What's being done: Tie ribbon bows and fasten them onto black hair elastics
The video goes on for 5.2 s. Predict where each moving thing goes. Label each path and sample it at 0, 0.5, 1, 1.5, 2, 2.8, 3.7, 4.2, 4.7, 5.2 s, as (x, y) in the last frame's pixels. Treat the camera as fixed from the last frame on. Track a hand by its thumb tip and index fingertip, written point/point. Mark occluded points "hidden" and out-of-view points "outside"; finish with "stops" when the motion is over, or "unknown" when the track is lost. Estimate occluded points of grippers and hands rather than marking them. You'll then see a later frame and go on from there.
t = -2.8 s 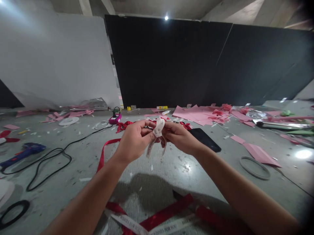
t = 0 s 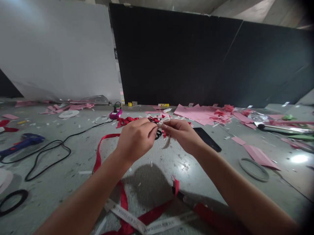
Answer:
left hand: (157, 128)/(157, 130) (156, 130)/(154, 133) (159, 127)/(157, 132) (156, 125)/(158, 131) (159, 125)/(158, 131) (162, 122)/(156, 120) (163, 127)/(165, 128) (165, 131)/(161, 124) (158, 128)/(162, 125) (157, 132)/(160, 130)
right hand: (161, 126)/(160, 131) (159, 127)/(159, 134) (161, 124)/(164, 128) (161, 125)/(162, 127) (160, 126)/(160, 128) (162, 124)/(163, 121) (161, 126)/(163, 121) (160, 129)/(160, 129) (165, 123)/(165, 126) (163, 125)/(166, 128)

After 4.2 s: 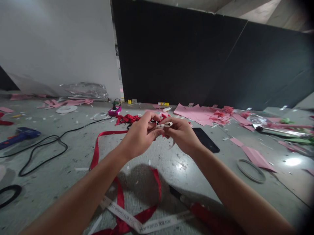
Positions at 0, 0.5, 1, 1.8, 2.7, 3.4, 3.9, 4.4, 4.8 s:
white printed ribbon bow: (162, 126) (165, 122) (164, 124) (166, 123) (163, 123) (160, 123) (157, 123) (159, 121) (158, 115)
red utility knife: (206, 213) (206, 213) (206, 213) (206, 213) (206, 213) (206, 213) (206, 213) (206, 213) (198, 187)
left hand: (164, 130)/(161, 122) (158, 127)/(161, 123) (156, 130)/(160, 128) (160, 129)/(164, 125) (152, 120)/(154, 122) (157, 118)/(157, 122) (148, 114)/(150, 121) (158, 118)/(155, 125) (157, 116)/(154, 122)
right hand: (160, 127)/(160, 127) (165, 121)/(165, 124) (163, 123)/(166, 126) (166, 124)/(167, 125) (164, 122)/(168, 128) (161, 125)/(161, 128) (162, 123)/(158, 128) (175, 145)/(173, 135) (201, 194)/(201, 193)

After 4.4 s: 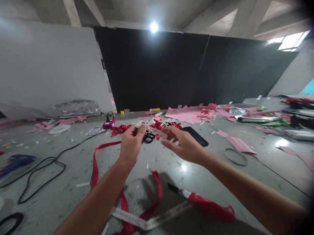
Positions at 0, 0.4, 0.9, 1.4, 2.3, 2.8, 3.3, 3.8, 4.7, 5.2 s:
white printed ribbon bow: (148, 128) (147, 123) (161, 160) (158, 168) (159, 169) (159, 170) (156, 167) (159, 167) (159, 168) (163, 168)
red utility knife: (202, 202) (193, 181) (191, 172) stops
left hand: (147, 126)/(146, 132) (146, 124)/(145, 129) (159, 156)/(160, 165) (157, 166)/(157, 181) (162, 171)/(165, 176) (157, 167)/(158, 182) (149, 160)/(152, 168) (159, 167)/(160, 173) (158, 165)/(163, 170) (164, 175)/(166, 186)
right hand: (164, 146)/(163, 138) (195, 185)/(195, 185) (164, 163)/(161, 160) (160, 169)/(162, 175) (162, 172)/(165, 176) (162, 167)/(160, 170) (162, 167)/(159, 169) (162, 167)/(161, 163) (157, 181)/(157, 163) (161, 169)/(158, 172)

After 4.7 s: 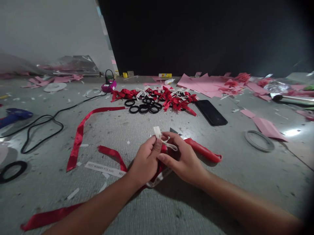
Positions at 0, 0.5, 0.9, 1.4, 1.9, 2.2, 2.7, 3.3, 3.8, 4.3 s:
white printed ribbon bow: (163, 141) (168, 142) (171, 141) (169, 144) (166, 141) (165, 139) (160, 143) (161, 138) (168, 141) (174, 140)
left hand: (163, 138)/(168, 144) (168, 149)/(169, 160) (170, 148)/(176, 147) (170, 146)/(168, 148) (163, 144)/(163, 140) (164, 144)/(164, 144) (158, 136)/(156, 144) (164, 139)/(170, 138) (168, 148)/(169, 139) (170, 142)/(170, 143)
right hand: (159, 155)/(161, 135) (167, 143)/(161, 145) (173, 134)/(171, 140) (172, 139)/(171, 140) (174, 136)/(168, 135) (165, 144)/(163, 144) (165, 146)/(164, 149) (165, 145)/(164, 145) (165, 145)/(164, 154) (174, 138)/(167, 143)

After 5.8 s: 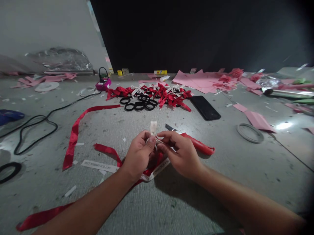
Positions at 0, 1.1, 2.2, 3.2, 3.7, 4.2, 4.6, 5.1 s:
white printed ribbon bow: (155, 138) (165, 137) (157, 138) (155, 136) (157, 134) (165, 134) (159, 136) (167, 138)
left hand: (158, 135)/(153, 142) (162, 141)/(161, 147) (156, 134)/(160, 139) (153, 129)/(156, 134) (159, 137)/(161, 132) (164, 140)/(162, 150) (157, 136)/(157, 143) (165, 141)/(165, 150)
right hand: (159, 145)/(157, 137) (165, 135)/(164, 138) (163, 136)/(160, 135) (160, 142)/(159, 142) (161, 138)/(158, 130) (164, 134)/(165, 144) (171, 128)/(171, 126) (160, 145)/(157, 136)

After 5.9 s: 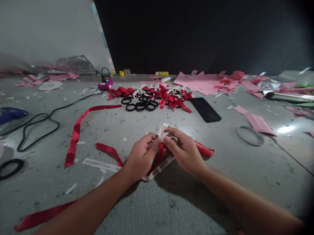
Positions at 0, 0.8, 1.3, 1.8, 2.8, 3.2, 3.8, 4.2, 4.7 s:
white printed ribbon bow: (162, 136) (157, 137) (156, 139) (158, 138) (160, 139) (160, 139) (146, 137) stops
left hand: (160, 139)/(160, 147) (158, 138)/(159, 142) (157, 136)/(156, 142) (158, 136)/(157, 137) (160, 140)/(159, 141) (156, 136)/(156, 138) unknown
right hand: (163, 139)/(159, 135) (163, 138)/(161, 136) (159, 142)/(155, 138) (160, 139)/(159, 141) (161, 140)/(164, 132) (161, 140)/(165, 128) (158, 149)/(151, 140) (157, 148)/(151, 143) (161, 142)/(155, 140)

